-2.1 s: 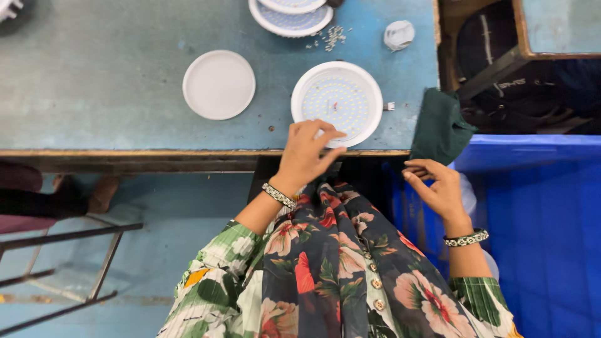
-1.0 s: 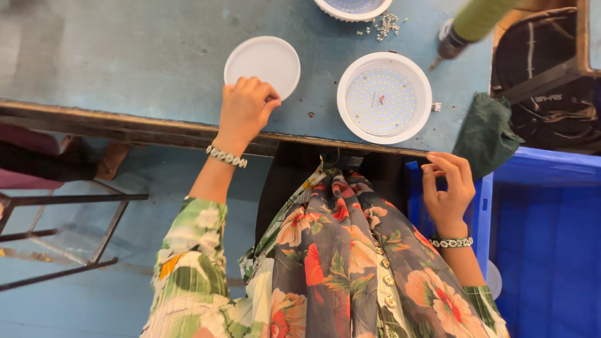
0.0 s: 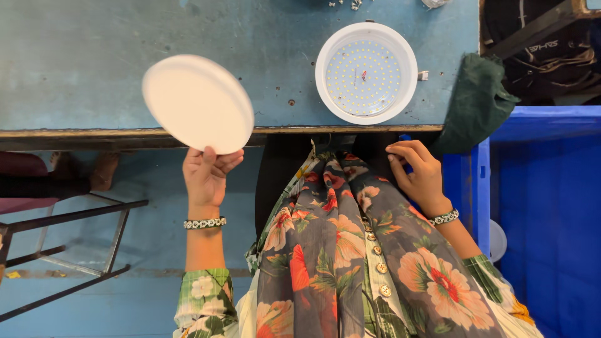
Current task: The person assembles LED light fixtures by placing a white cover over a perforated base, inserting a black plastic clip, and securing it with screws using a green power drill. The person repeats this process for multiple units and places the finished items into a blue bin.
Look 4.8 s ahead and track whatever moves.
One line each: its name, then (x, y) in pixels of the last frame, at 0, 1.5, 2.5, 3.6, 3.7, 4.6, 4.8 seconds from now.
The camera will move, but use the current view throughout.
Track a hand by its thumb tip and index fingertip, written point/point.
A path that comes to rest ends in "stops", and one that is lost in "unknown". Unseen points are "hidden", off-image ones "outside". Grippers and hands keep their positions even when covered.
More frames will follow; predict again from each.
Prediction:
white round diffuser cover: (198, 104) (371, 138) (372, 111) (359, 106) (355, 107) (374, 77) (377, 70)
left hand: (210, 146)/(219, 136) (339, 178)/(324, 112) (330, 116)/(321, 92) (334, 143)/(305, 80) (319, 134)/(305, 80) (349, 113)/(329, 59) (352, 104)/(338, 53)
right hand: (391, 155)/(390, 149) (415, 130)/(403, 108) (432, 116)/(411, 93) (415, 119)/(414, 95) (405, 123)/(411, 99) (396, 123)/(420, 58) (396, 110)/(419, 53)

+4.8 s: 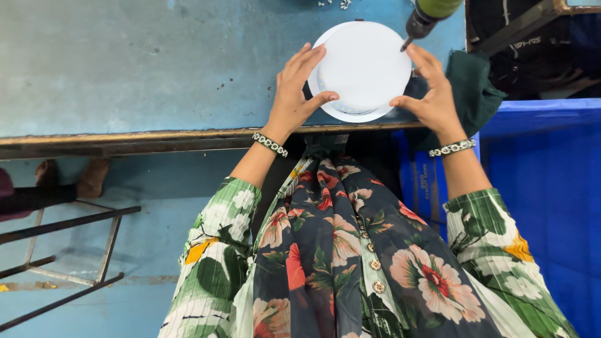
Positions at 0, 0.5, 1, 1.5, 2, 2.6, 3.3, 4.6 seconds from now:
white round diffuser cover: (362, 68) (357, 71) (357, 70) (356, 71) (361, 72) (344, 102) (362, 98) hidden
white LED fixture base with black clips: (358, 117) (358, 117) (358, 117) (358, 117) (361, 119) (345, 102) (364, 80) (384, 118)
left hand: (340, 102)/(324, 50) (335, 96)/(320, 60) (327, 90)/(318, 60) (326, 92)/(320, 68) (330, 81)/(307, 56) (311, 120)/(294, 86) (328, 111)/(300, 58) (384, 138)/(394, 94)
right hand: (385, 107)/(407, 48) (380, 114)/(399, 55) (376, 111)/(392, 62) (376, 104)/(388, 69) (399, 81)/(409, 63) (377, 106)/(388, 93) (387, 105)/(405, 82) (396, 117)/(406, 99)

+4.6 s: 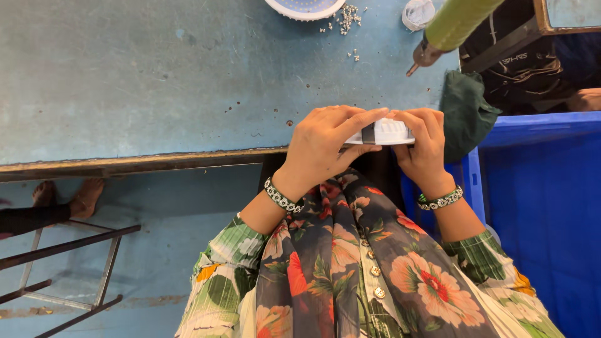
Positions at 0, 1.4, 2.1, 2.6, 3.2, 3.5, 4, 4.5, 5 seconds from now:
white LED fixture base with black clips: (376, 131) (368, 146) (367, 145) (365, 145) (365, 144) (363, 144) (354, 147) (356, 144) (355, 142)
left hand: (376, 150)/(383, 109) (377, 167)/(390, 132) (384, 167)/(389, 131) (378, 157)/(388, 128) (363, 158)/(388, 126) (368, 155)/(386, 120) (339, 160)/(373, 114) (340, 158)/(367, 112) (342, 156)/(367, 110)
right hand: (389, 130)/(397, 114) (385, 140)/(399, 143) (386, 140)/(398, 144) (381, 137)/(395, 141) (379, 136)/(392, 138) (383, 131)/(395, 134) (368, 135)/(378, 134) (371, 61)/(368, 56) (356, 62)/(358, 60)

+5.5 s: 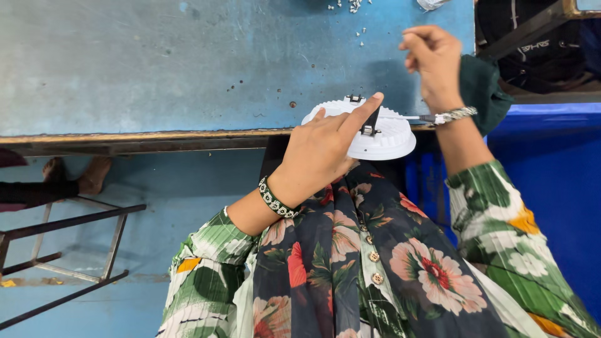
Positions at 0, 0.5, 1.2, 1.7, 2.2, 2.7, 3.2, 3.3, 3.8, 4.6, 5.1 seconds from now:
green power drill: (425, 5) (425, 5) (425, 5) (425, 5) (425, 5) (425, 5) (448, 8) (464, 9) (546, 130) (526, 140) (512, 169)
small silver screw: hidden (391, 140) (372, 150) (371, 149) (376, 145) (373, 144) (371, 143) (373, 141) (373, 137) hidden hidden
left hand: (357, 160)/(378, 93) (358, 151)/(383, 89) (367, 144)/(381, 89) (366, 143)/(382, 88) (366, 143)/(380, 85) (370, 142)/(381, 84) (367, 144)/(380, 81) (365, 147)/(379, 81) (361, 136)/(378, 74) (352, 133)/(376, 71) (350, 131)/(376, 69)
right hand: (408, 35)/(406, 33) (406, 140)/(403, 134) (382, 154)/(376, 145) (384, 155)/(376, 145) (379, 148)/(388, 136) (392, 144)/(396, 125) outside (441, 30)/outside outside/(600, 88) (501, 131)/(521, 103) (480, 151)/(498, 128)

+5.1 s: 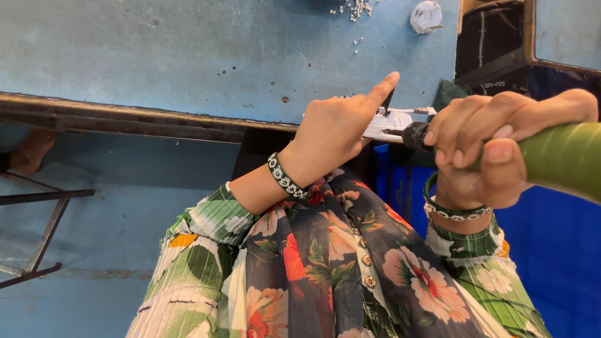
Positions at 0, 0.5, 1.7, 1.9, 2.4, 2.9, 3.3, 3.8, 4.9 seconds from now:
white LED fixture base with black clips: (380, 124) (379, 110) (350, 102) (359, 116) (360, 128) (349, 130) (350, 138) (352, 136) (350, 129)
green power drill: (535, 152) (546, 117) hidden hidden (499, 50) stops
left hand: (356, 127)/(394, 69) (368, 115)/(393, 54) (338, 121)/(321, 73) (347, 127)/(371, 83) (347, 140)/(367, 102) (356, 151)/(362, 118) (349, 155)/(376, 106) (344, 160)/(364, 100) (345, 148)/(369, 94)
right hand: (508, 137)/(518, 121) (468, 96)/(500, 82) (366, 117)/(382, 89) (361, 127)/(375, 94) (355, 143)/(379, 116) (373, 123)/(383, 129) (370, 120)/(375, 129) (375, 49)/(373, 43) (431, 89)/(428, 85)

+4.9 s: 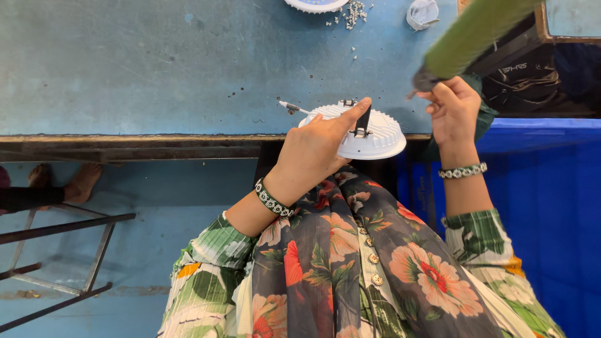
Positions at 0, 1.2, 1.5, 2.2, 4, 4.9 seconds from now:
white LED fixture base with black clips: (355, 132) (354, 131) (354, 134) (352, 132) (361, 120) (363, 123)
green power drill: (474, 36) (474, 36) (474, 36) (474, 36) outside (499, 103)
small silver screw: hidden (374, 145) (365, 151) (364, 148) (361, 128) (365, 130)
left hand: (354, 152)/(368, 97) (364, 154)/(372, 94) (364, 153)/(372, 94) (360, 151)/(373, 93) (350, 135)/(359, 71) (357, 135)/(367, 74)
right hand: (440, 83)/(437, 79) (381, 147)/(378, 141) (373, 153)/(367, 145) (371, 152)/(370, 142) outside (502, 92)/(502, 85)

